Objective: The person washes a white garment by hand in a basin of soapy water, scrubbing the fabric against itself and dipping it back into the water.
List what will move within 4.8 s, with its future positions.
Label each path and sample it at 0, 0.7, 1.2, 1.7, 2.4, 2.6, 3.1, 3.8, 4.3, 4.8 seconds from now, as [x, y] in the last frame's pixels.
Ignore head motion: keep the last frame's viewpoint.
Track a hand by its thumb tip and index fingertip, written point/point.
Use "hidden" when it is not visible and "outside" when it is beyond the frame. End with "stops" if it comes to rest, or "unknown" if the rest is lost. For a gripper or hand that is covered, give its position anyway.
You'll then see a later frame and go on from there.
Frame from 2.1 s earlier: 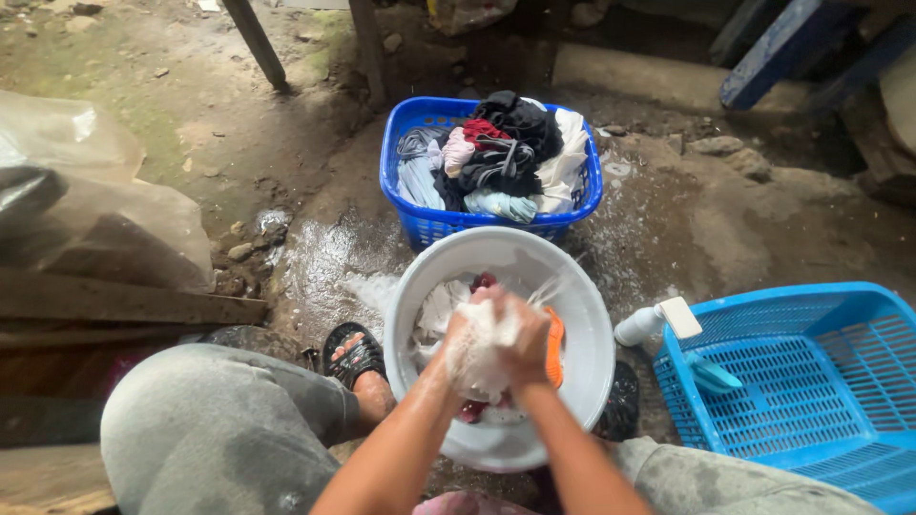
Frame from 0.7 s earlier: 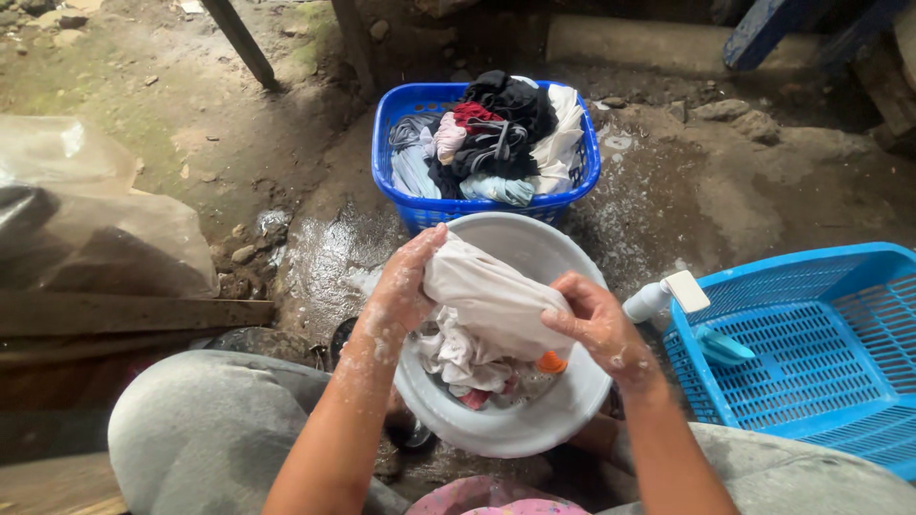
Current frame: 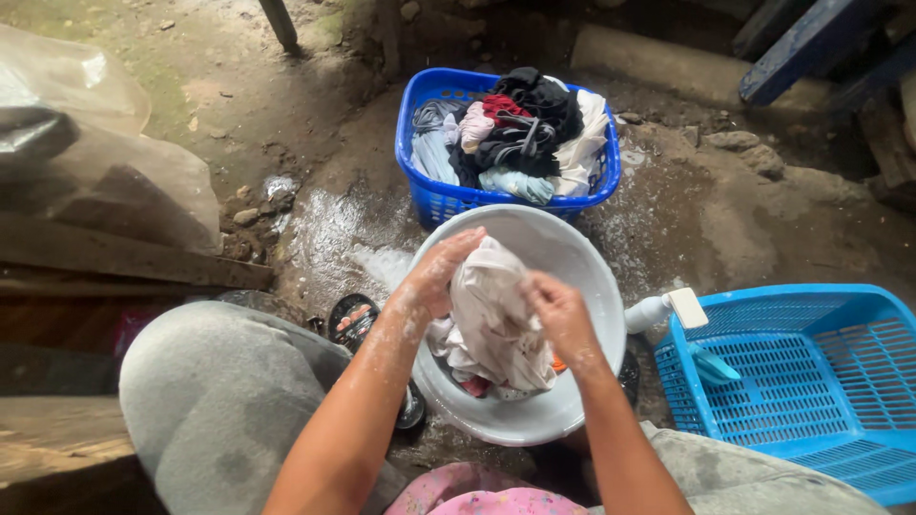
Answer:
white garment with red trim: [491, 318] [502, 303] [517, 321] [514, 320] [525, 323] [513, 314] [511, 329] [508, 299] [530, 304] [572, 296]
left hand: [481, 231]/[493, 240] [506, 246]/[521, 238] [519, 309]/[531, 279] [525, 298]/[533, 278] [519, 303]/[538, 287] [503, 276]/[535, 266] [519, 294]/[549, 281] [467, 246]/[511, 242] [471, 262]/[517, 256] [397, 243]/[433, 236]
right hand: [514, 290]/[509, 274] [556, 294]/[543, 274] [558, 301]/[543, 286] [545, 304]/[528, 283] [559, 285]/[549, 257] [591, 249]/[581, 244] [551, 277]/[543, 266] [536, 311]/[522, 288] [576, 321]/[570, 292] [758, 315]/[728, 291]

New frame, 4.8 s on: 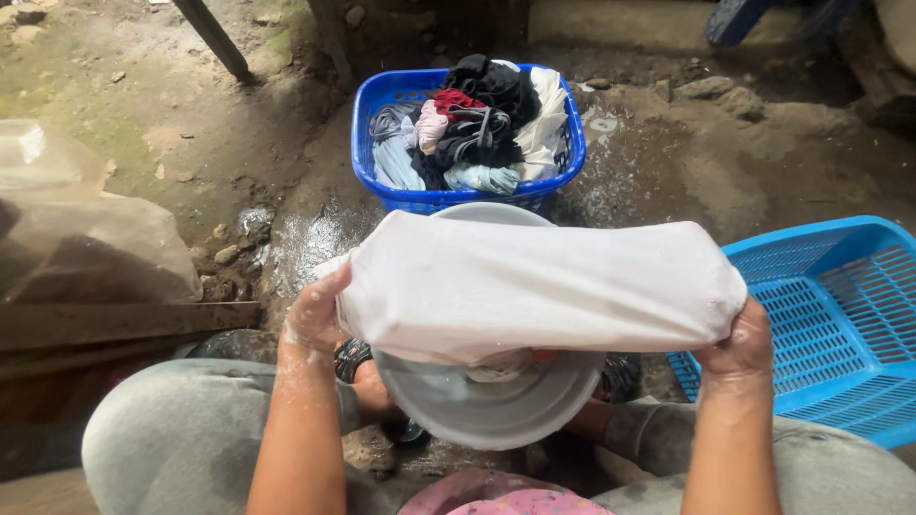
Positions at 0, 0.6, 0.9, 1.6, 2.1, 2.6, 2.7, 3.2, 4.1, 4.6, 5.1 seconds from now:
white garment with red trim: [532, 290] [523, 317] [492, 320] [504, 331] [500, 328] [494, 327] [501, 330] [513, 329] [519, 323] [493, 335] [479, 311]
left hand: [339, 269]/[381, 252] [511, 333]/[527, 322] [467, 286]/[493, 285] [468, 290]/[508, 289] [483, 329]/[490, 330] [436, 268]/[475, 266] [448, 267]/[481, 271] [475, 290]/[492, 294] [488, 300]/[501, 297] [442, 268]/[469, 268] [454, 259]/[483, 267]
right hand: [731, 277]/[697, 256] [569, 294]/[546, 282] [547, 309]/[521, 303] [540, 300]/[529, 291] [583, 274]/[570, 264] [546, 309]/[543, 307] [551, 298]/[549, 300] [440, 331]/[459, 312] [448, 333]/[464, 333] [519, 299]/[529, 255] [425, 329]/[435, 300]

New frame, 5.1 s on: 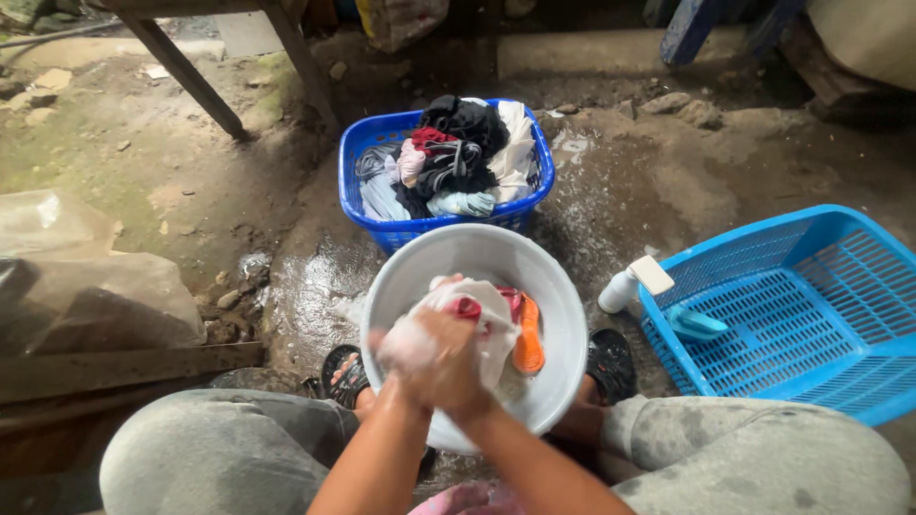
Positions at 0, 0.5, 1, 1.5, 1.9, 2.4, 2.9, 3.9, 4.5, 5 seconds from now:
white garment with red trim: [461, 323] [472, 342] [438, 297] [473, 342] [461, 285] [458, 281] [488, 238] [493, 334] [470, 332] [507, 333]
left hand: [433, 276]/[464, 283] [448, 286]/[463, 283] [327, 244]/[377, 236] [456, 286]/[467, 283] [417, 223]/[418, 215] [401, 185]/[412, 198] [370, 205]/[380, 210] [441, 264]/[466, 274] [441, 240]/[445, 262] [458, 268]/[472, 274]
right hand: [410, 343]/[417, 315] [467, 316]/[483, 302] [469, 320]/[461, 281] [467, 288]/[476, 268] [483, 209]/[481, 199] [537, 202]/[527, 168] [725, 45]/[690, 69] [410, 321]/[427, 319] [460, 313]/[456, 276] [443, 297]/[454, 283]

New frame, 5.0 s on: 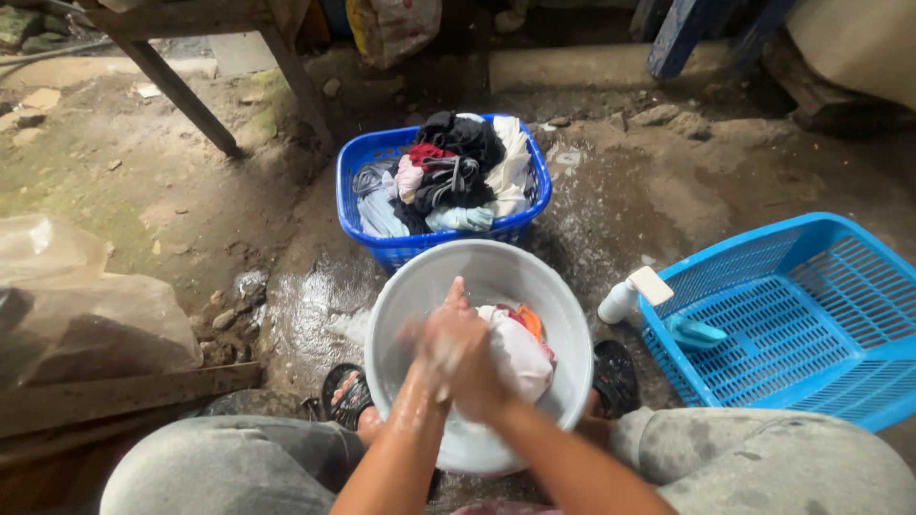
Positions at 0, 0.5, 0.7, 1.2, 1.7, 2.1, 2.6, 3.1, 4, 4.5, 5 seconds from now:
white garment with red trim: [511, 353] [484, 382] [497, 310] [486, 359] [498, 313] [455, 287] [446, 279] [427, 295] [471, 364] [449, 321] [477, 369]
left hand: [460, 288]/[473, 294] [426, 263]/[435, 296] [394, 280]/[423, 293] [461, 291]/[479, 303] [504, 337]/[507, 307] [436, 223]/[437, 223] [419, 244]/[439, 210] [372, 282]/[399, 252] [456, 324]/[475, 320] [376, 272]/[412, 275] [464, 314]/[476, 317]
right hand: [447, 320]/[457, 305] [432, 359]/[439, 330] [541, 236]/[513, 225] [463, 285]/[456, 288] [438, 174]/[452, 208] [526, 250]/[527, 250] [555, 257]/[556, 247] [549, 309]/[529, 307] [496, 320]/[490, 316] [480, 321]/[496, 289] [448, 323]/[466, 317]

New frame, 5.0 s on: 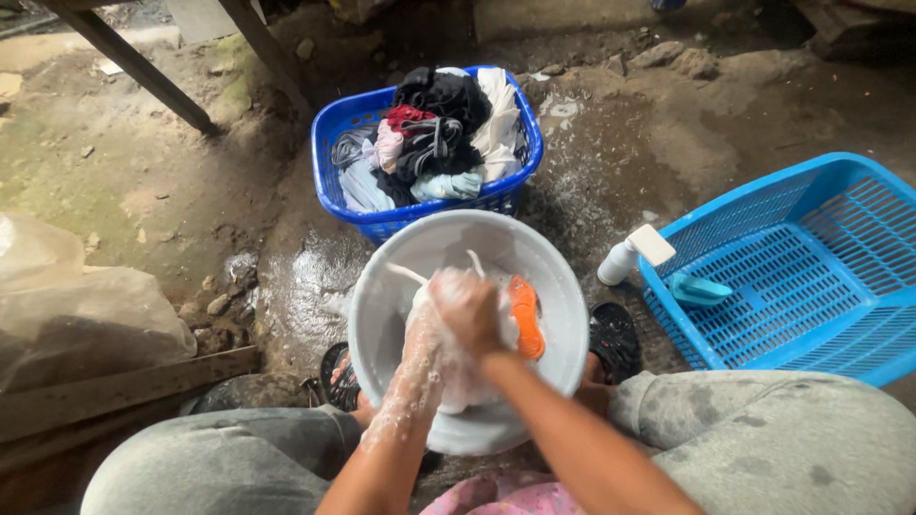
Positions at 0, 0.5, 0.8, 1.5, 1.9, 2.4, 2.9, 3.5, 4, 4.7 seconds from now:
white garment with red trim: [458, 351] [432, 307] [412, 285] [477, 350] [440, 321] [450, 336] [456, 339] [440, 334] [422, 324] [445, 349]
left hand: [443, 293]/[458, 293] [371, 293]/[396, 284] [288, 267]/[355, 250] [441, 297]/[475, 307] [394, 294]/[426, 277] [418, 303]/[443, 300] [421, 333]/[410, 326] [441, 322]/[441, 299] [286, 288]/[287, 263] [403, 334]/[398, 318]
right hand: [421, 307]/[441, 298] [476, 236]/[484, 237] [461, 306]/[476, 276] [451, 310]/[450, 311] [483, 254]/[482, 254] [377, 379]/[384, 352] [444, 245]/[464, 255] [489, 319]/[486, 304] [518, 271]/[512, 260] [477, 358]/[464, 338]

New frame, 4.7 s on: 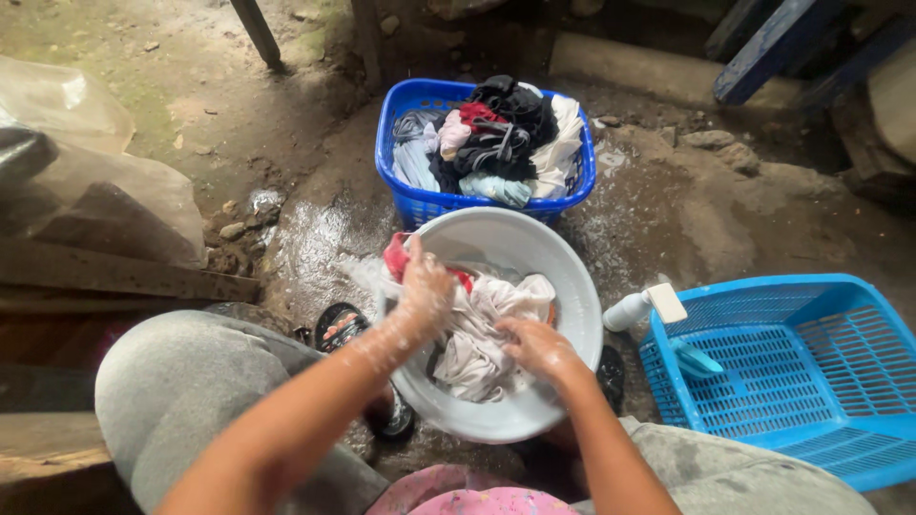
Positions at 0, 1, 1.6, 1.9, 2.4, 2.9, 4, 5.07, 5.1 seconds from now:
white garment with red trim: [479, 326] [522, 273] [572, 247] [516, 277] [527, 291] [512, 313] [532, 284] [490, 320] [490, 321]
left hand: [447, 300]/[445, 285] [446, 235]/[429, 223] [474, 158]/[458, 152] [418, 188]/[439, 198] [488, 265]/[501, 266] [442, 268]/[447, 279] [496, 309]/[477, 300] [457, 322]/[441, 308] [456, 322]/[440, 307]
right hand: [506, 344]/[498, 322] [722, 144]/[714, 144] [795, 125]/[769, 122] [578, 282]/[590, 260] [470, 295]/[475, 285] [583, 259]/[564, 270] [635, 247]/[636, 239] [539, 328]/[538, 310] [542, 327]/[541, 312]

